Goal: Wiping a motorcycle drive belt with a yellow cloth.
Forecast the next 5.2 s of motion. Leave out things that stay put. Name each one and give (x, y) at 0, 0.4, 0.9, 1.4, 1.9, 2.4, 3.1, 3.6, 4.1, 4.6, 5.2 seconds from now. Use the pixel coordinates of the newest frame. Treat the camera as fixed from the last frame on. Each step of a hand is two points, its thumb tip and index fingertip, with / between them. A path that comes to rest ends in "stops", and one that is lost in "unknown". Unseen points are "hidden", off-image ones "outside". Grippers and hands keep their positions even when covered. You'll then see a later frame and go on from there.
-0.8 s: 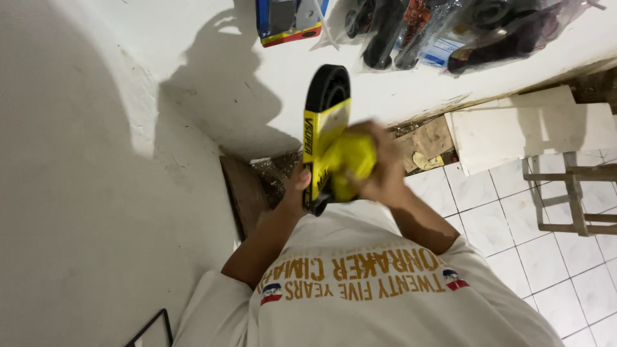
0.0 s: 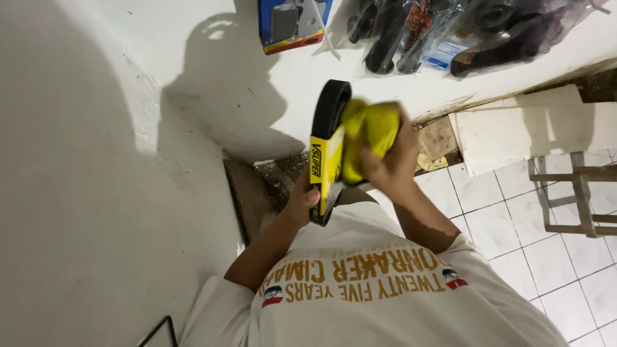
black drive belt in yellow sleeve: (328, 153) (331, 156) (329, 158) (327, 159) (329, 159) (327, 158) (332, 162) (319, 154) (340, 162) (329, 164) (337, 151)
yellow cloth: (370, 138) (374, 129) (366, 149) (383, 122) (360, 157) (385, 127) (377, 152) (368, 153) (368, 188) (382, 147) (395, 133)
left hand: (317, 193)/(326, 153) (314, 193)/(328, 163) (314, 196)/(329, 160) (304, 200)/(319, 160) (316, 194)/(327, 158) (304, 197)/(319, 159) (315, 199)/(328, 157) (297, 192)/(313, 154) (326, 199)/(334, 157) (308, 201)/(325, 166) (342, 194)/(329, 139)
right hand: (367, 133)/(371, 116) (369, 130)/(378, 102) (362, 149)/(371, 117) (382, 123)/(387, 95) (351, 161)/(369, 126) (383, 133)/(389, 102) (354, 174)/(384, 136) (372, 151)/(375, 128) (354, 192)/(371, 153) (378, 158)/(388, 124) (389, 141)/(398, 110)

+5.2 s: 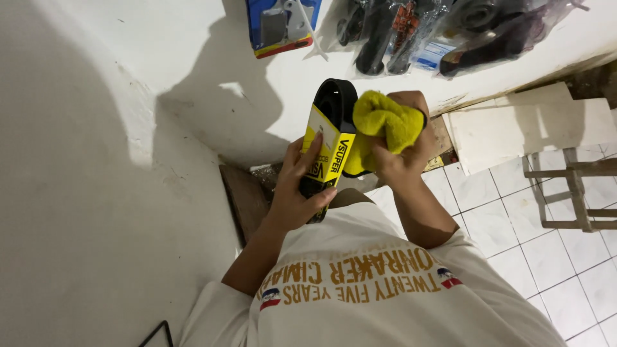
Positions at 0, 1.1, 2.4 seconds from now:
black drive belt in yellow sleeve: (328, 148) (298, 142) (280, 133)
yellow cloth: (384, 128) (330, 218) (333, 204)
left hand: (334, 191)/(319, 136) (290, 145)/(290, 128) (269, 140)/(269, 118)
right hand: (378, 137)/(385, 105) (326, 222)/(324, 208) (323, 206)/(334, 182)

